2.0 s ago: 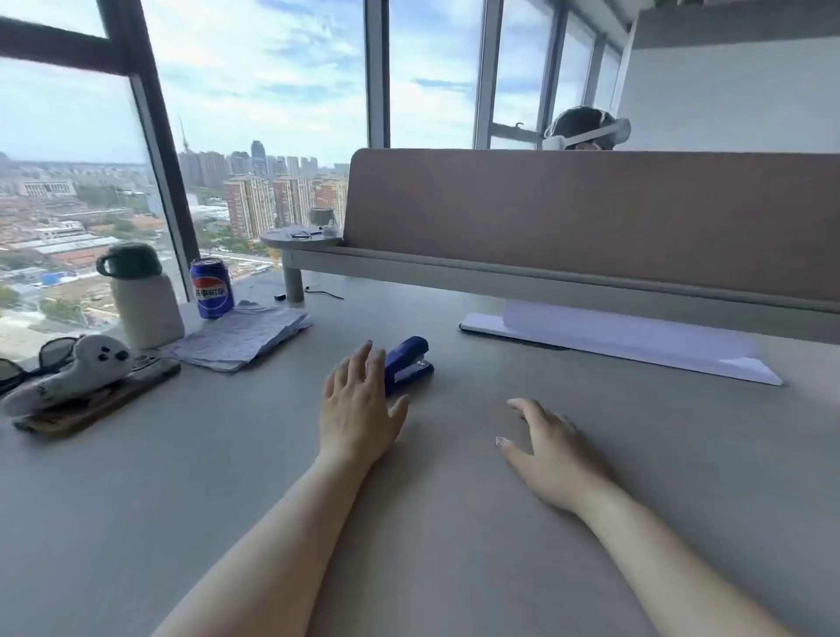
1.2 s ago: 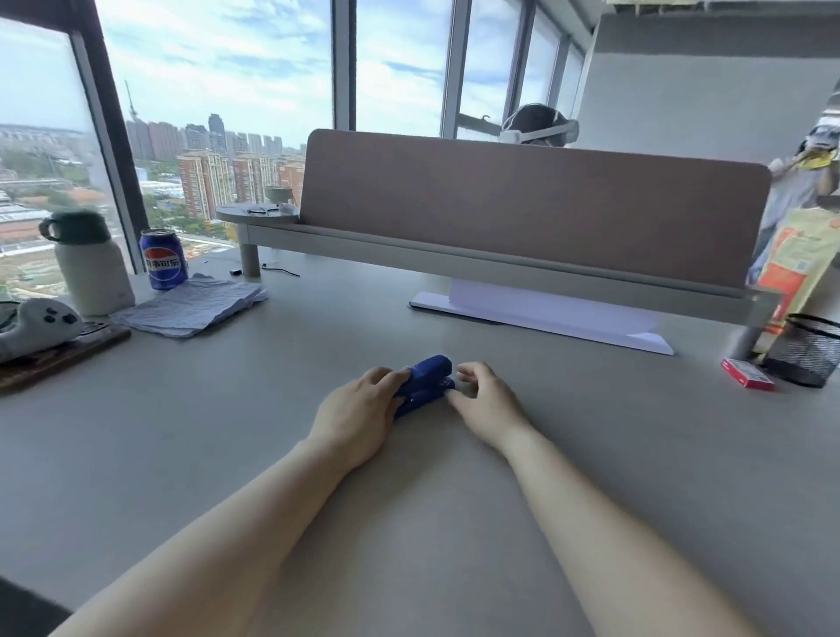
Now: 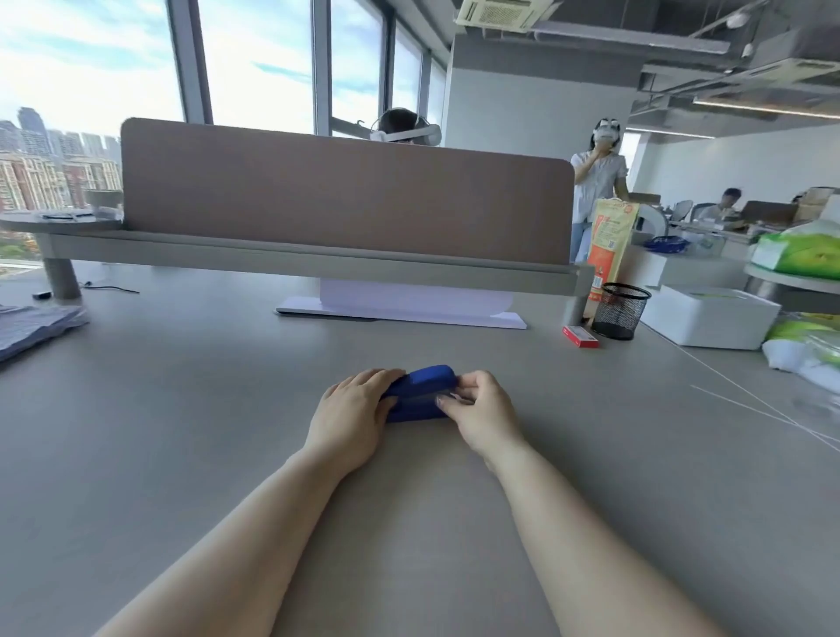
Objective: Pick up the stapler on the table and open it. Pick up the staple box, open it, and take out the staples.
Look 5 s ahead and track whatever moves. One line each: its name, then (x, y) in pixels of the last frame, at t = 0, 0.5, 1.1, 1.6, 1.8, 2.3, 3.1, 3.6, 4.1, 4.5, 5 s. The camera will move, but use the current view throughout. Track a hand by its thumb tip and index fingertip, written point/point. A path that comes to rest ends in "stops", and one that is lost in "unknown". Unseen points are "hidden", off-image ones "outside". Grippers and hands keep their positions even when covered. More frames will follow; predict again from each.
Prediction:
blue stapler: (417, 395) (408, 399) (395, 404) (400, 400) (394, 396) stops
small red and white staple box: (580, 336) (580, 336) (580, 336) (580, 336) (580, 336) (580, 336) (580, 336) (587, 352) (611, 429) (614, 444) (610, 447)
left hand: (390, 393)/(402, 369) (403, 383)/(394, 370) (365, 362)/(354, 349) (344, 387)/(311, 369) (340, 386)/(307, 378) (417, 369)/(391, 346) (584, 384)/(561, 369) (583, 387)/(560, 374) (595, 452)/(572, 431) (599, 445)/(581, 410) (601, 447)/(588, 413)
right hand: (437, 395)/(451, 384) (424, 394)/(431, 378) (446, 387)/(441, 384) (464, 391)/(457, 380) (468, 392)/(460, 374) (534, 408)/(536, 386) (591, 357)/(599, 338) (589, 363)/(586, 367) (623, 454)/(627, 449) (622, 467)/(627, 449) (618, 464)/(622, 434)

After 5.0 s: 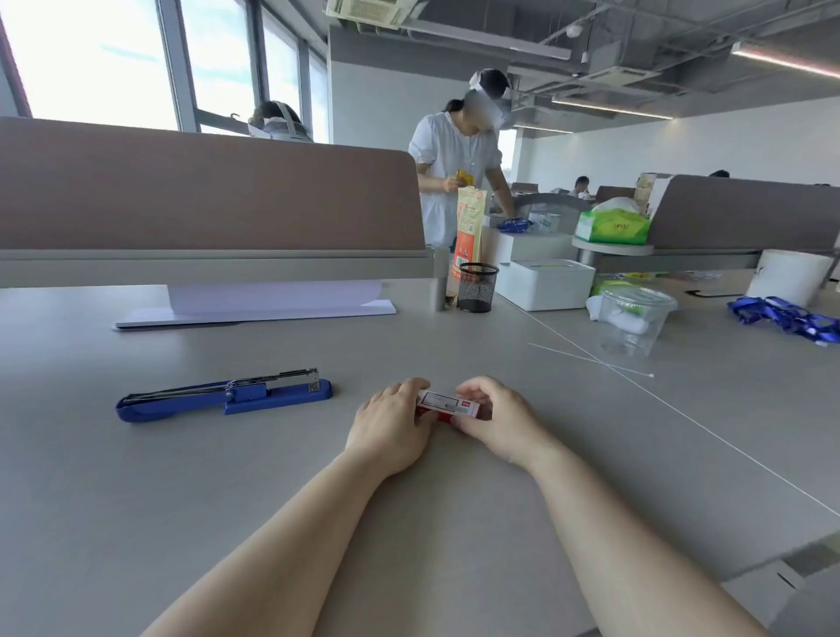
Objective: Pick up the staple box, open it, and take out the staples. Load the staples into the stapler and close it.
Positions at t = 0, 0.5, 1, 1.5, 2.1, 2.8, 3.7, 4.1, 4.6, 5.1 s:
small red and white staple box: (448, 406) (445, 410) (434, 405) (425, 402) (426, 402) (426, 401) (425, 403) (429, 404) (428, 404) (448, 405)
strip of metal staples: hidden hidden hidden (459, 401) (460, 402) (464, 394) (482, 397) (482, 394) (481, 391) (364, 366)
left hand: (435, 407)/(427, 379) (445, 413)/(440, 374) (439, 419)/(430, 387) (424, 418)/(421, 383) (423, 418)/(424, 382) (427, 417)/(423, 382) (428, 408)/(411, 384) (431, 411)/(416, 387) (437, 409)/(417, 380) (252, 395)/(242, 361)
right hand: (451, 418)/(455, 393) (456, 429)/(459, 396) (465, 424)/(463, 391) (476, 418)/(468, 386) (466, 397)/(456, 390) (461, 397)/(464, 394) (499, 399)/(471, 395) (473, 400)/(446, 397) (478, 392)/(461, 384) (354, 371)/(339, 359)

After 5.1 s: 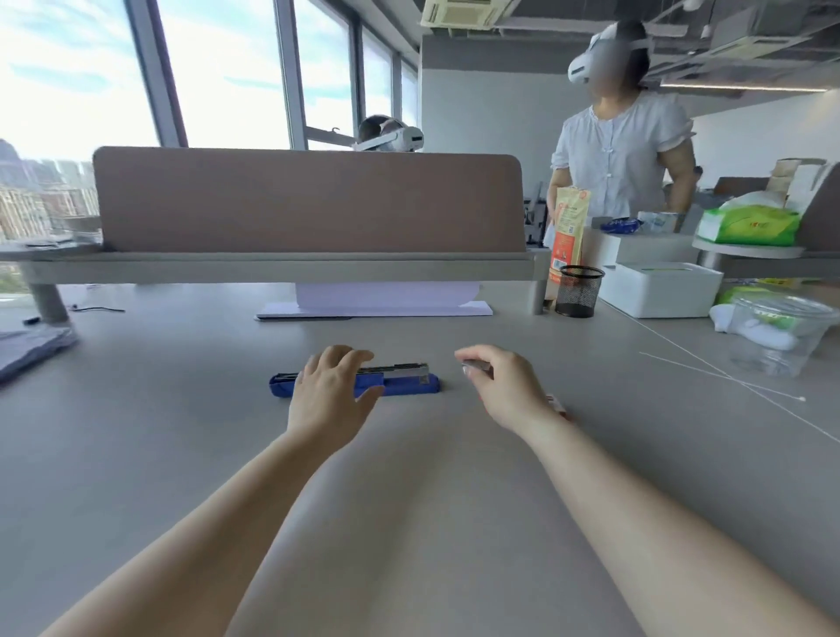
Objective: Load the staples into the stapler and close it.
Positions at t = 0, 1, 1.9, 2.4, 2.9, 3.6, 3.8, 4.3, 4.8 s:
blue stapler: (365, 382) (357, 386) (356, 390) (357, 390) (357, 389) (359, 391) (356, 390) (358, 384) (386, 383)
strip of metal staples: (475, 364) (397, 369) (386, 377) (383, 378) (380, 378) hidden hidden hidden hidden
left hand: (377, 382)/(368, 351) (364, 380)/(363, 366) (368, 382)/(362, 373) (370, 384)/(362, 371) (373, 385)/(362, 373) (348, 390)/(297, 344) (345, 388)/(281, 352) (307, 333)/(274, 302) (366, 381)/(378, 343)
right hand: (466, 367)/(452, 355) (397, 369)/(384, 360) (400, 366)/(387, 364) (397, 375)/(395, 370) (399, 373)/(392, 369) (408, 388)/(415, 369) (409, 386)/(424, 379) (408, 387)/(415, 389) (410, 393)/(421, 358)

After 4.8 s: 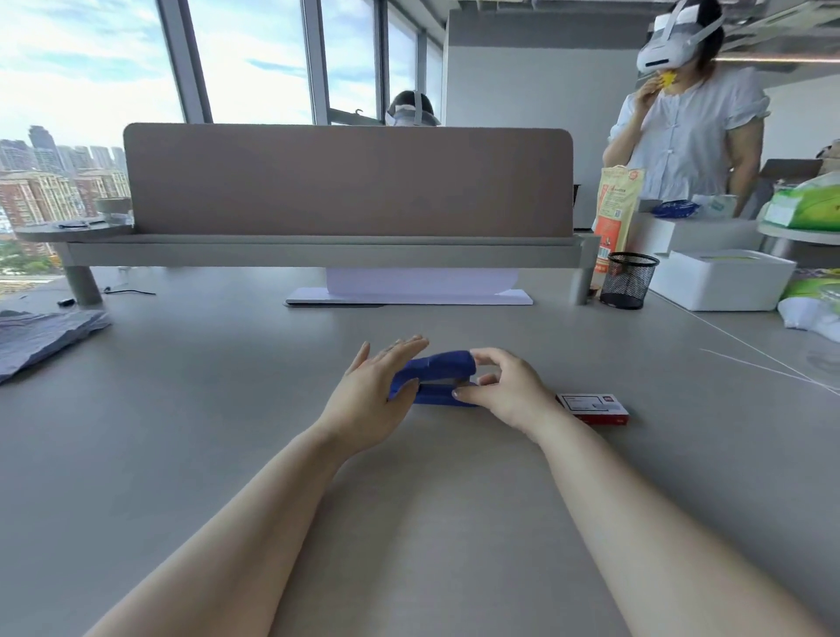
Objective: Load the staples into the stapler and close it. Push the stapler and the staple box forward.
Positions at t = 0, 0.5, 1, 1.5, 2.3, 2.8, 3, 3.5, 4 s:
blue stapler: (432, 378) (440, 383) (445, 382) (452, 381) (473, 315) (473, 302) stops
small red and white staple box: (593, 408) (593, 408) (593, 408) (579, 409) (534, 334) (520, 316) stops
left hand: (409, 375)/(422, 334) (417, 390)/(438, 353) (429, 399)/(436, 350) (465, 409)/(446, 348) (482, 331)/(469, 294) (483, 319)/(472, 282) (483, 319)/(471, 281) (484, 320)/(471, 282) (486, 315)/(466, 274)
right hand: (455, 388)/(465, 351) (465, 364)/(458, 360) (472, 364)/(459, 355) (583, 409)/(571, 407) (535, 332)/(529, 329) (521, 314)/(517, 312) (520, 314)/(516, 313) (520, 313)/(517, 312) (525, 312)/(523, 298)

